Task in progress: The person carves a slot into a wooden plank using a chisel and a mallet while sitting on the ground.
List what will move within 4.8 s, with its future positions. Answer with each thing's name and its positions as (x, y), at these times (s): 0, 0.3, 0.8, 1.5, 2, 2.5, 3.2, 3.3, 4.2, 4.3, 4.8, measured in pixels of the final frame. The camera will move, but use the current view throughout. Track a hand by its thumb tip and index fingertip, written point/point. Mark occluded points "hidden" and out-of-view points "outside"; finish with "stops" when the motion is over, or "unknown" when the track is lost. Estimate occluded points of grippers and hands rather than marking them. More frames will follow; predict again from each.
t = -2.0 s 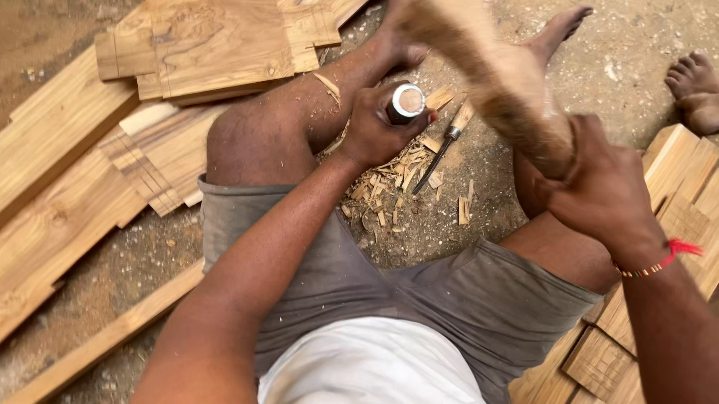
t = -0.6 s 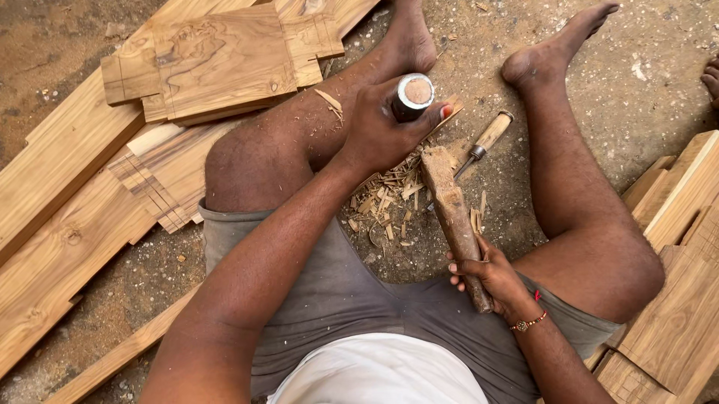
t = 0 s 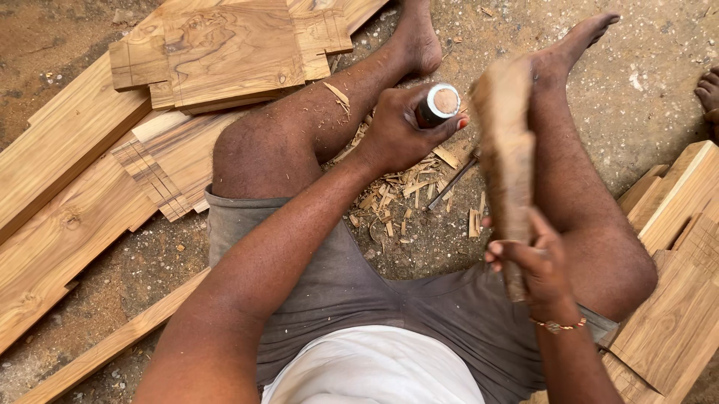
large chisel with metal-ringed handle: (436, 108) (430, 102) (423, 103) (418, 105) (423, 104) (430, 91) (435, 94) (436, 93) (430, 94) (430, 95) (423, 97)
wooden mallet: (509, 174) (693, 280) (496, 106) (594, 117) (499, 133) (518, 161) (527, 162) (525, 162) (529, 158) (534, 154) (657, 179)
left hand: (462, 119)/(454, 103) (461, 112)/(451, 98) (453, 115)/(444, 95) (449, 117)/(437, 109) (453, 111)/(448, 96) (465, 105)/(452, 89) (468, 113)/(459, 92) (467, 112)/(457, 88) (462, 113)/(453, 90) (461, 113)/(452, 91) (457, 112)/(446, 97)
right hand: (497, 242)/(503, 203) (575, 191)/(634, 139) (546, 167)/(581, 89) (554, 175)/(600, 79) (514, 209)/(529, 149) (501, 231)/(524, 191) (503, 238)/(526, 195) (501, 238)/(524, 196) (496, 235)/(522, 187) (498, 231)/(524, 185) (563, 192)/(627, 145)

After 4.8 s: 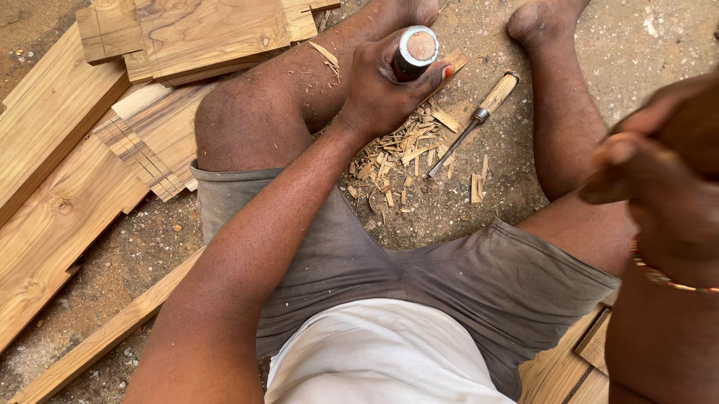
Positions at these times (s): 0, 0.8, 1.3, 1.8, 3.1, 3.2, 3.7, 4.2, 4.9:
large chisel with metal-ringed handle: (413, 55) (411, 62) (410, 57) (403, 65) (474, 15) (483, 24) (481, 38) (475, 42) (471, 45)
wooden mallet: (680, 129) (503, 66) (665, 118) hidden (550, 110) (554, 116) (605, 124) (584, 94) (581, 82)
left hand: (451, 70)/(438, 54) (447, 70)/(435, 60) (447, 73)/(434, 52) (440, 79)/(429, 46) (506, 29)/(482, 29) (511, 38)/(490, 26) (493, 48)/(480, 55) (487, 59)/(467, 58) (483, 61)/(462, 65)
right hand: (571, 152)/(645, 92) (557, 127)/(583, 56) (551, 129)/(579, 53) (560, 125)/(598, 41) (519, 181)/(536, 137) (521, 180)/(538, 136) (559, 135)/(588, 90) (559, 99)/(585, 52) (550, 85)/(558, 92)

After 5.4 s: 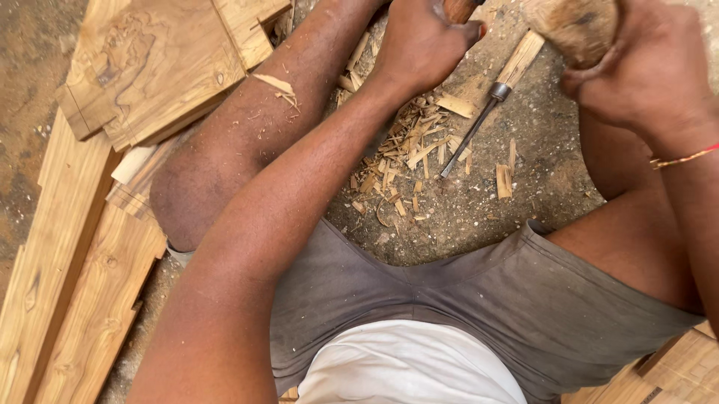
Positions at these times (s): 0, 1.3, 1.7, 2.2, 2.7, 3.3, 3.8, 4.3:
large chisel with metal-ringed handle: (458, 10) (466, 8) (467, 12) (455, 20) (381, 128) (413, 71) (442, 19) (357, 97)
wooden mallet: (584, 31) (609, 39) (637, 76) (607, 31) (635, 107) (594, 60) (563, 25) (585, 30)
left hand: (484, 28)/(458, 13) (491, 24)/(465, 20) (489, 30)/(462, 15) (478, 35)/(456, 25) (473, 21)/(454, 33) (476, 23)/(468, 25) (458, 44)/(440, 2) outside/(398, 10)
right hand: (586, 47)/(608, 34) (575, 74)/(614, 32) (602, 40)/(607, 60) (590, 42)/(601, 57) (579, 53)/(598, 61) (571, 60)/(599, 56) (566, 68)/(603, 53) (551, 85)/outside

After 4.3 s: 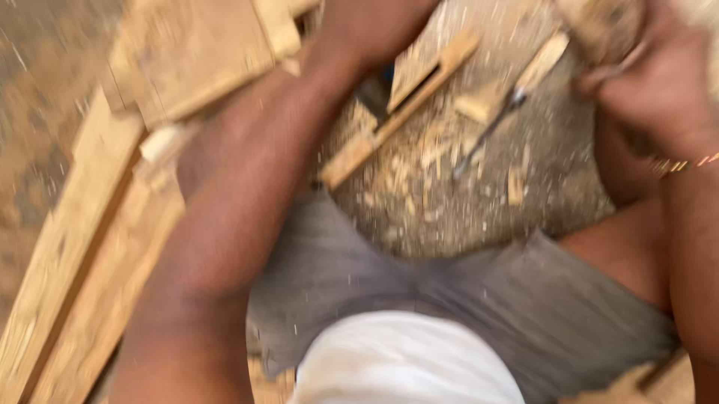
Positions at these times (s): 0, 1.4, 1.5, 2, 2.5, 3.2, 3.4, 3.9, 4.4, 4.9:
large chisel with metal-ringed handle: (380, 84) (371, 48) (385, 44) (520, 156) (560, 170) (540, 188) (535, 179) (410, 144) (379, 125) (375, 119)
wooden mallet: (604, 28) (483, 237) (464, 248) (458, 264) stops
long narrow wooden plank with a slot: (354, 154) (354, 154) (354, 154) (354, 154) (358, 163) (361, 178) (192, 315) stops
left hand: outside/(425, 4) (430, 44)/(413, 52) (438, 53)/(422, 44) (312, 127)/(279, 52) (262, 278)/(250, 256) (263, 287)/(256, 275) (190, 212)/(186, 195) (468, 166)/(458, 138) (437, 134)/(411, 134) (433, 129)/(407, 136)
right hand: (569, 84)/(616, 3) (480, 262)/(505, 177) (476, 270)/(498, 193) (475, 177)/(479, 162) (489, 167)/(483, 151) (470, 180)/(466, 167) (463, 176)/(457, 164) (480, 151)/(470, 118) (486, 146)/(483, 123) (481, 148)/(481, 126)

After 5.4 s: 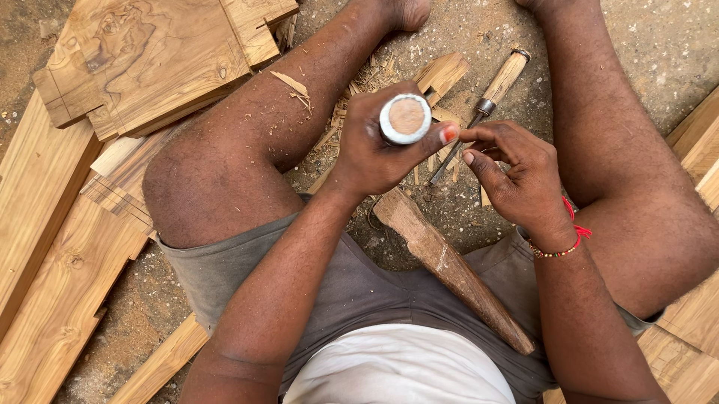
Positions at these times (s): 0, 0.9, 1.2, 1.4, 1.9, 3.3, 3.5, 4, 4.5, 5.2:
large chisel with metal-ringed handle: (402, 121) (409, 131) (414, 122) (418, 109) (397, 107) (386, 112) (388, 110) (406, 114) (425, 123) (438, 133)
wooden mallet: (447, 265) (447, 265) (447, 265) (447, 265) (447, 265) (440, 258) (440, 258) (440, 256) (475, 247) (600, 180)
left hand: (452, 136)/(431, 135) (457, 142)/(439, 138) (460, 133)/(437, 132) (462, 125)/(443, 120) (449, 120)/(423, 125) (443, 123)/(415, 131) (445, 121)/(414, 130) (460, 130)/(433, 130) (471, 138)/(445, 134) (481, 149)/(453, 138)
right hand: (464, 154)/(462, 134) (460, 154)/(459, 134) (458, 156)/(457, 135) (457, 158)/(457, 139) (456, 157)/(454, 141) (440, 276)/(444, 231) (441, 273)/(442, 230) (438, 280)/(439, 227) (469, 270)/(472, 198) (564, 264)/(684, 184)

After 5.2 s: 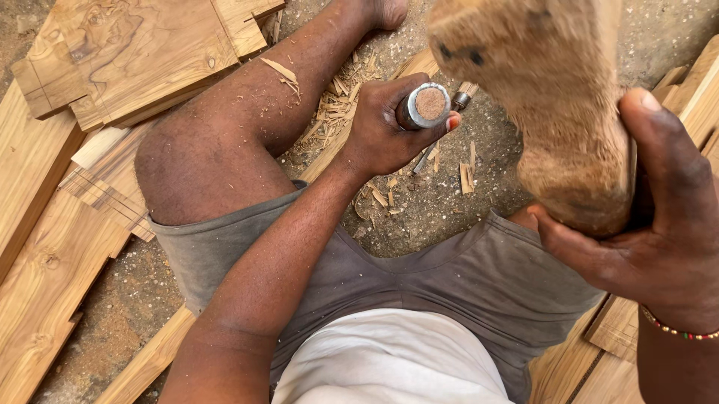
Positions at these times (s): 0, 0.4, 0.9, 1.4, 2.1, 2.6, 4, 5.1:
large chisel with metal-ringed handle: (420, 110) (418, 120) (424, 120) (427, 118) (413, 123) (420, 130) (420, 131) (423, 125)
wooden mallet: (562, 129) (504, 131) (505, 130) (562, 118) (546, 125) (636, 203) (628, 200) (659, 210)
left hand: (459, 122)/(434, 114) (464, 119)/(450, 93) (463, 127)/(458, 93) (472, 122)/(445, 104) (463, 125)/(437, 114) (458, 122)/(434, 125) (458, 126)/(439, 125) (458, 117)/(442, 114)
right hand: (537, 220)/(627, 120) (531, 203)/(553, 113) (535, 198)/(554, 114) (551, 201)/(610, 122) (564, 192)/(611, 130) (561, 209)/(614, 151) (564, 199)/(646, 120) (598, 220)/(610, 193)

